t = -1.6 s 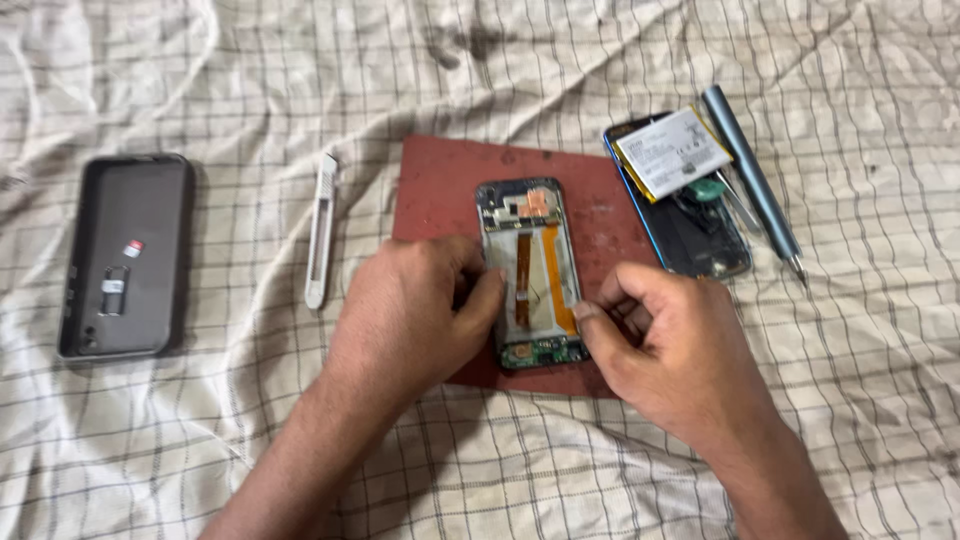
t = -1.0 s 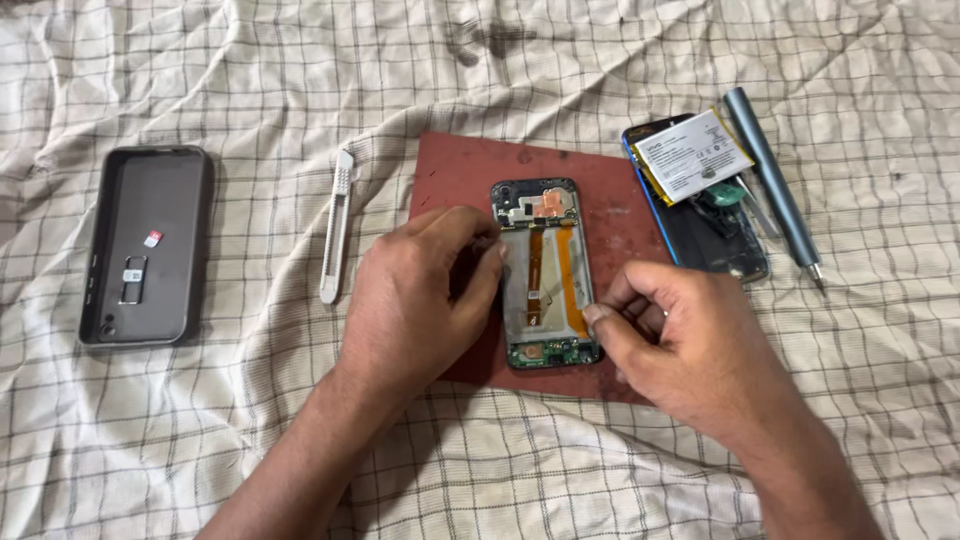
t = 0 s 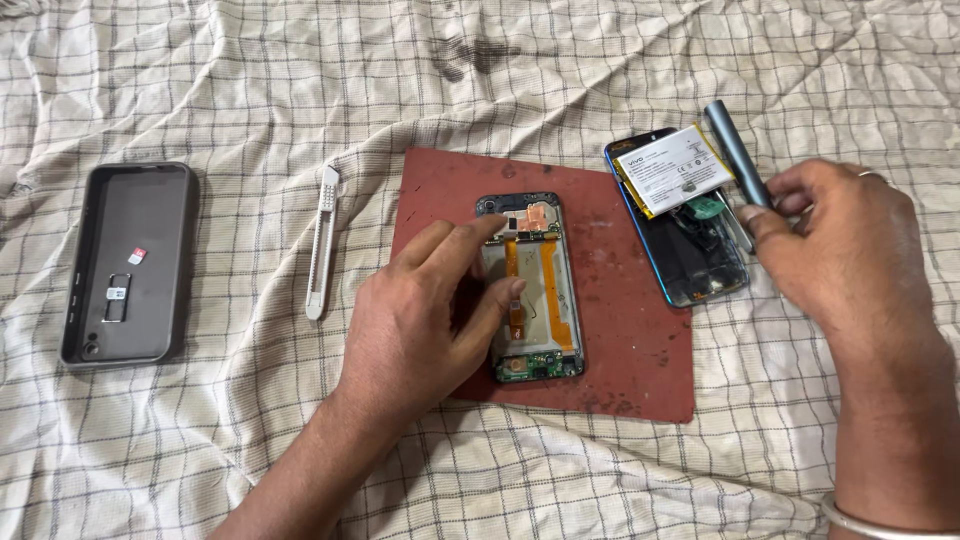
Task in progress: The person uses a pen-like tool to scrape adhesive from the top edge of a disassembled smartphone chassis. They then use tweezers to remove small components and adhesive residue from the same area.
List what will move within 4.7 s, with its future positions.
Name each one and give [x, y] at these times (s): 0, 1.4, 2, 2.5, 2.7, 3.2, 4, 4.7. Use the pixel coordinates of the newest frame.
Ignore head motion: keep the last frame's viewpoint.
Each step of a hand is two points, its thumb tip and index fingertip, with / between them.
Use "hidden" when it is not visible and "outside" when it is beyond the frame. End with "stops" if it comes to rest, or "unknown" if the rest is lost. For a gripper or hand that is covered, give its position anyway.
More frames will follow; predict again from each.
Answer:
dark gray pen-shaped electric screwdriver: [749, 183] [694, 86] [676, 73] [662, 78] [659, 82] [656, 89] [637, 106] [645, 94]
left hand: [515, 285]/[495, 226] [511, 306]/[497, 250] [496, 248]/[500, 208] [488, 216]/[493, 169] [486, 224]/[494, 169] [494, 234]/[494, 170] [495, 233]/[489, 166] [494, 232]/[488, 162]
right hand: [755, 224]/[775, 201] [632, 130]/[644, 114] [614, 140]/[621, 109] [604, 146]/[610, 114] [604, 146]/[605, 116] [606, 136]/[614, 114] [600, 135]/[608, 121] [600, 136]/[606, 118]

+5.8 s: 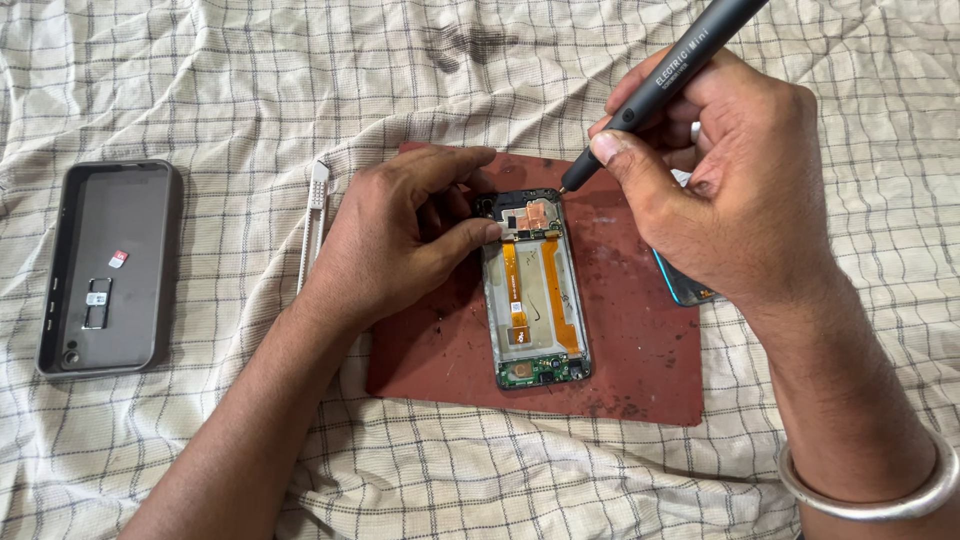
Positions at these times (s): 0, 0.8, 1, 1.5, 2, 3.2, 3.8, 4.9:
dark gray pen-shaped electric screwdriver: [672, 72] [668, 74] [666, 76] [672, 81] [672, 84] [764, 72] [795, 69] [906, 34]
left hand: [495, 231]/[490, 157] [494, 230]/[489, 156] [492, 230]/[490, 159] [495, 235]/[490, 164] [492, 235]/[490, 164] [497, 214]/[502, 169] [560, 174]/[556, 189] [664, 198]/[671, 189]
right hand: [608, 131]/[614, 109] [607, 132]/[612, 116] [601, 134]/[607, 111] [607, 132]/[614, 114] [605, 132]/[612, 114] [702, 98]/[722, 81] [735, 92]/[754, 68] [901, 38]/[894, 26]

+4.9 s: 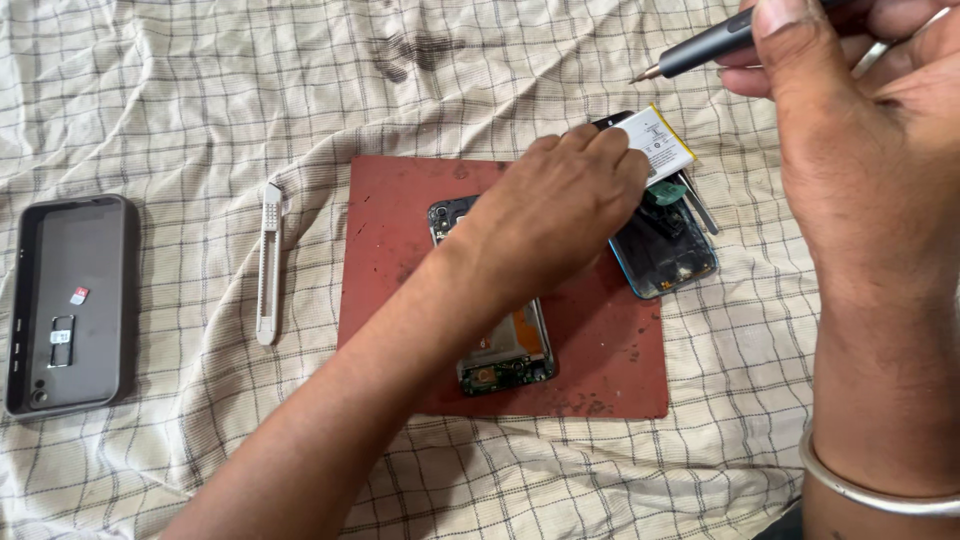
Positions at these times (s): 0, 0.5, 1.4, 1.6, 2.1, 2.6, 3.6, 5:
dark gray pen-shaped electric screwdriver: [787, 18] [682, 65] [571, 91] [559, 93] [517, 91] [523, 92] [526, 93] [528, 97]
left hand: [605, 191]/[612, 182] [471, 179]/[480, 171] [456, 248]/[432, 199] [456, 247]/[432, 201] [456, 247]/[432, 203] [455, 245]/[433, 205] [457, 245]/[434, 202] [432, 250]/[412, 211]
right hand: [782, 22]/[777, 10] [629, 92]/[646, 76] [504, 140]/[514, 117] [502, 148]/[505, 125] [467, 149]/[470, 136] [474, 143]/[477, 130] [474, 143]/[474, 133] [478, 148]/[484, 131]

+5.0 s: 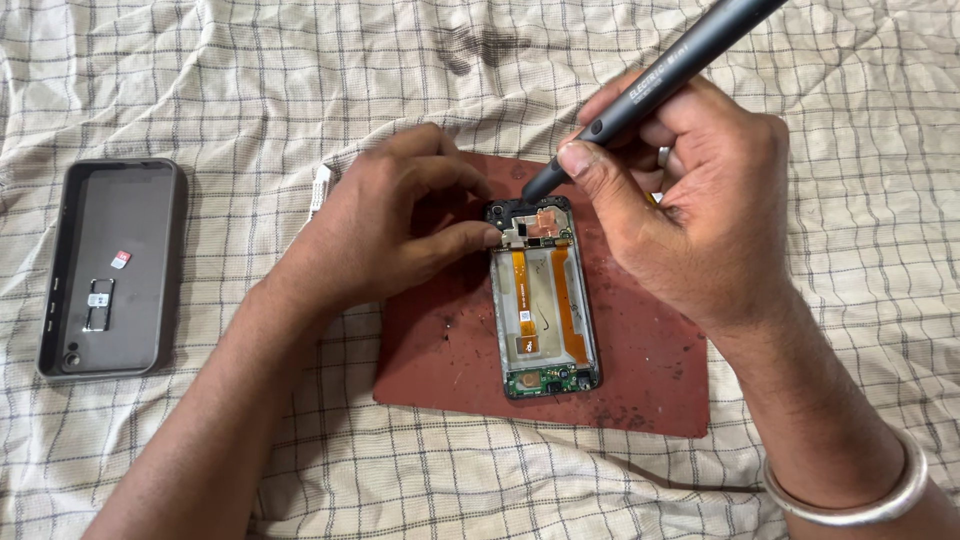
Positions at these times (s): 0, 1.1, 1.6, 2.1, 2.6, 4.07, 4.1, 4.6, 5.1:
dark gray pen-shaped electric screwdriver: [645, 96] [607, 108] [627, 98] [623, 100] [627, 100] [627, 99] [627, 99] [630, 95] [571, 81]
left hand: [494, 243]/[476, 201] [499, 279]/[489, 203] stops
right hand: [581, 143]/[589, 126] [547, 157]/[558, 138] [567, 150]/[575, 127] [555, 150]/[565, 137] [564, 153]/[574, 144] [561, 144]/[572, 126] [558, 144]/[571, 126] [563, 143]/[573, 126] [522, 156]/[525, 128]

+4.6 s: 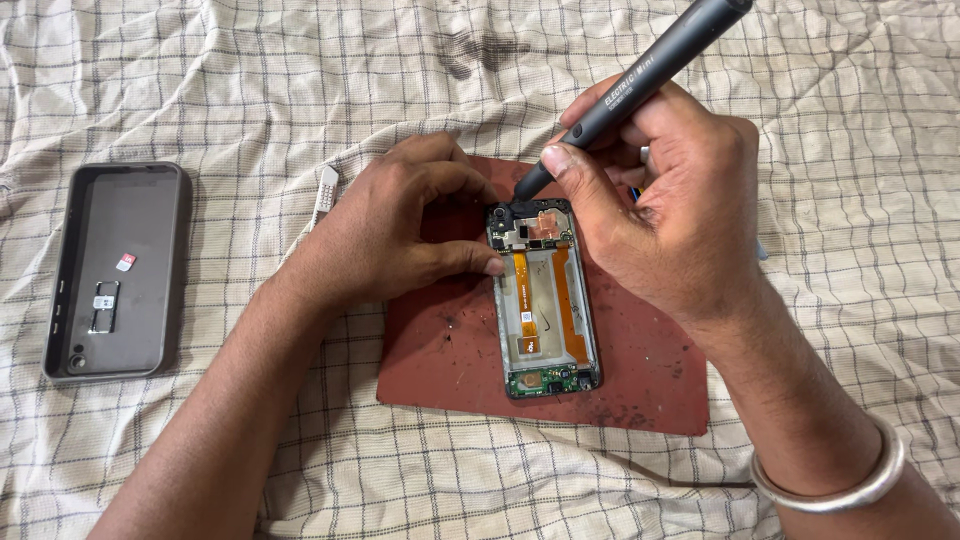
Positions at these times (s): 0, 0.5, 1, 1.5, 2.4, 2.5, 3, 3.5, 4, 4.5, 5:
dark gray pen-shaped electric screwdriver: [627, 96] [568, 83] [599, 82] [600, 82] [602, 82] [603, 80] [608, 80] [591, 83] [559, 92] [567, 92] [567, 93]
right hand: [561, 144]/[570, 127] [521, 156]/[523, 129] [542, 145]/[545, 130] [541, 140]/[544, 125] [542, 141]/[549, 126] [543, 139]/[549, 126] [548, 127]/[557, 111] [534, 139]/[540, 123] [509, 157]/[511, 143] [515, 154]/[514, 139] [516, 156]/[515, 136]

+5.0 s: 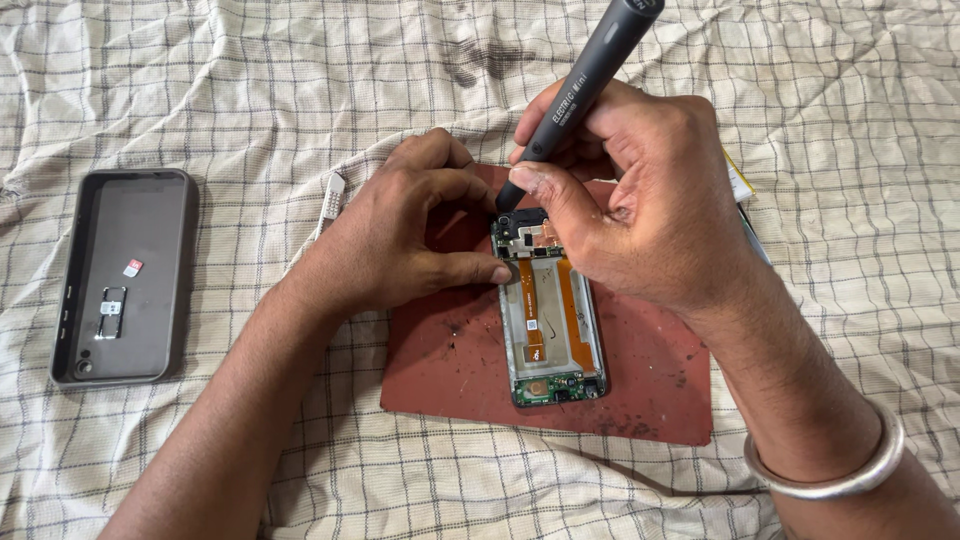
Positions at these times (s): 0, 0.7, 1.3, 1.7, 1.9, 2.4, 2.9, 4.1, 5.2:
dark gray pen-shaped electric screwdriver: [573, 104] [575, 103] [574, 104] [579, 102] [594, 100] [593, 106] [576, 126] stops
right hand: [521, 166]/[520, 145] [523, 163]/[522, 147] [521, 165]/[524, 148] [524, 161]/[527, 141] [539, 157]/[542, 135] [539, 166]/[545, 145] [533, 192]/[524, 175] [527, 187]/[529, 170] [527, 186]/[530, 170]

